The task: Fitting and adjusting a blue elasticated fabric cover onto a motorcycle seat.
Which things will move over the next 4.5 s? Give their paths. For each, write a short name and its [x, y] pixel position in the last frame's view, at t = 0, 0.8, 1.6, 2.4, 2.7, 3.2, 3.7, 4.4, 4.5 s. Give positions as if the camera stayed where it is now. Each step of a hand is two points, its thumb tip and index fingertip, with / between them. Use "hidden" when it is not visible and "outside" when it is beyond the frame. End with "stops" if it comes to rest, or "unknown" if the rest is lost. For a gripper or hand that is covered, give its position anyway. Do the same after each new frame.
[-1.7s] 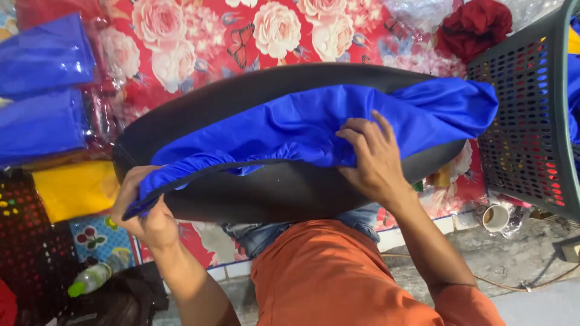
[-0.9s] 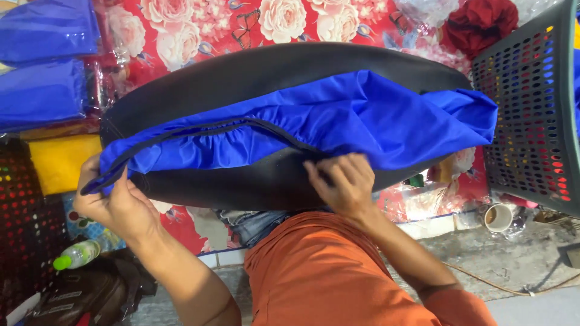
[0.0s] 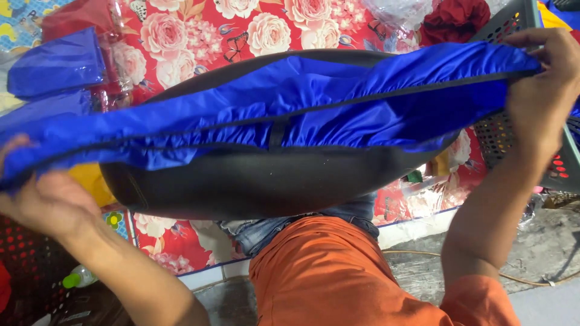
blue elasticated seat cover: [285, 101] [288, 100] [299, 111] [300, 124] stops
left hand: [34, 173]/[14, 149] [86, 212]/[77, 194] [280, 157]/[279, 157] [296, 173]/[290, 167] [302, 176]/[293, 166] [297, 166]/[293, 179] [301, 168]/[296, 177] [280, 161]/[284, 177] [281, 162]/[284, 178]
right hand: [505, 62]/[514, 42] [450, 158]/[458, 116] [303, 156]/[294, 151] [298, 173]/[301, 165] [291, 184]/[299, 168] [311, 168]/[306, 169] [303, 176]/[305, 170] [313, 167]/[306, 177] [313, 167]/[306, 177]

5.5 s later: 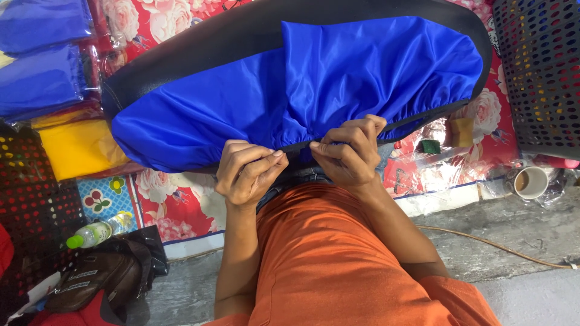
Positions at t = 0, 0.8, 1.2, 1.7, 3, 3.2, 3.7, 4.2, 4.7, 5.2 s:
blue elasticated seat cover: [295, 93] [298, 92] [297, 94] [298, 99] [298, 99] [300, 99] [301, 94] [300, 102] stops
left hand: [279, 142]/[280, 150] [287, 137]/[292, 142] [277, 146]/[283, 155] [274, 149]/[279, 157] [288, 136]/[286, 134] [290, 145]/[290, 139] [320, 150]/[312, 132] [305, 132]/[304, 137] [283, 135]/[283, 143] [306, 140]/[305, 136]
right hand: [308, 135]/[313, 146] [316, 132]/[314, 138] [350, 126]/[351, 135] [363, 120]/[364, 129] [346, 120]/[346, 115] [352, 115]/[353, 113] [347, 120]/[348, 129] [361, 115]/[361, 121] [375, 108]/[379, 115] [376, 107]/[375, 116]

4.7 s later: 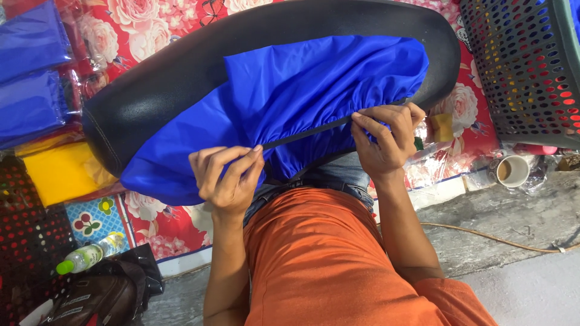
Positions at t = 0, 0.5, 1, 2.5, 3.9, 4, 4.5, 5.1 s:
blue elasticated seat cover: [276, 113] [275, 114] [276, 115] [278, 119] [275, 120] [275, 119] [282, 123] [275, 135]
left hand: [261, 142]/[262, 151] [283, 146]/[283, 142] [237, 145]/[249, 134] [247, 136]/[257, 152] [311, 143]/[311, 139] [311, 134]/[320, 136] [285, 141]/[289, 155] [248, 149]/[253, 154]
right hand: [346, 110]/[351, 116] [348, 109]/[348, 118] [349, 108]/[349, 115] [328, 111]/[333, 124] [335, 128]/[337, 139] [334, 132]/[334, 142] [352, 107]/[350, 114] [360, 123]/[359, 128]

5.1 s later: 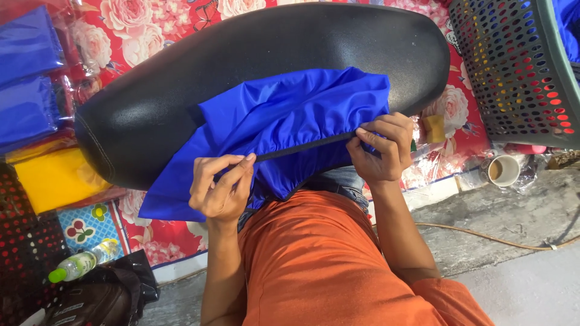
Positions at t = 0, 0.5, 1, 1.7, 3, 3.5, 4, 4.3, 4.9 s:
left hand: [247, 151]/[253, 157] [261, 149]/[266, 157] [251, 142]/[254, 164] [266, 156]/[264, 147] [271, 159]/[268, 150] [219, 150]/[232, 163] [301, 141]/[306, 144] [271, 138]/[273, 139] [212, 133]/[223, 121]
right hand: [357, 125]/[357, 130] [330, 133]/[329, 138] [340, 122]/[344, 144] [335, 135]/[332, 143] [319, 150]/[321, 140] [331, 135]/[339, 145] [329, 140]/[333, 147] [339, 131]/[342, 139] [344, 117]/[352, 127]

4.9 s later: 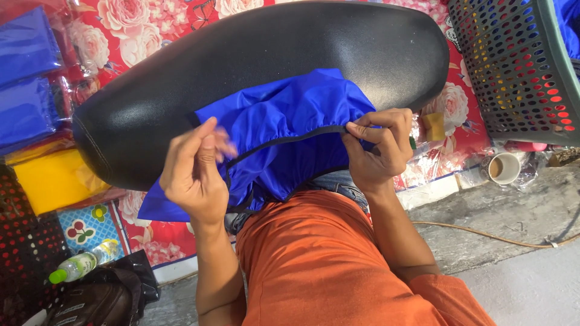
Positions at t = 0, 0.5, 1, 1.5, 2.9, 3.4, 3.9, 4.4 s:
blue elasticated seat cover: [270, 140] [270, 127] [271, 140] [278, 131] [276, 145] [276, 146] [276, 146] [278, 137]
left hand: [209, 133]/[219, 120] [298, 133]/[307, 134] [258, 140]/[258, 147] [226, 162]/[226, 168] [240, 137]/[246, 156] [235, 140]/[242, 159] [249, 145]/[254, 150] [234, 154]/[238, 160]
right hand: [341, 116]/[349, 126] [337, 125]/[341, 133] [338, 133]/[339, 143] [393, 115]/[382, 118] [343, 114]/[345, 135] [349, 114]/[351, 133] [340, 124]/[338, 135] [336, 133]/[338, 141]

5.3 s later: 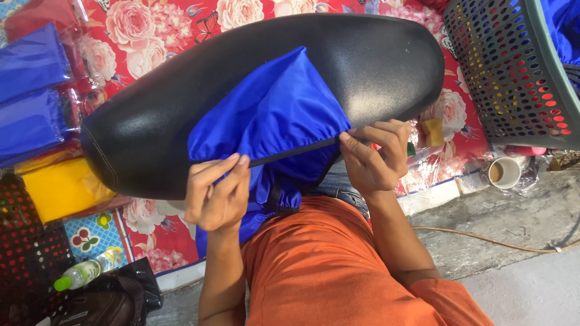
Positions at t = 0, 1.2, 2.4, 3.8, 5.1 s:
left hand: [243, 152]/[248, 161] [252, 169]/[254, 166] [243, 153]/[247, 153] [246, 147]/[244, 156] [242, 169]/[241, 166]
right hand: [339, 126]/[340, 136] [317, 141]/[318, 148] [312, 142]/[312, 126] [342, 131]/[340, 141] [352, 135]/[347, 141]

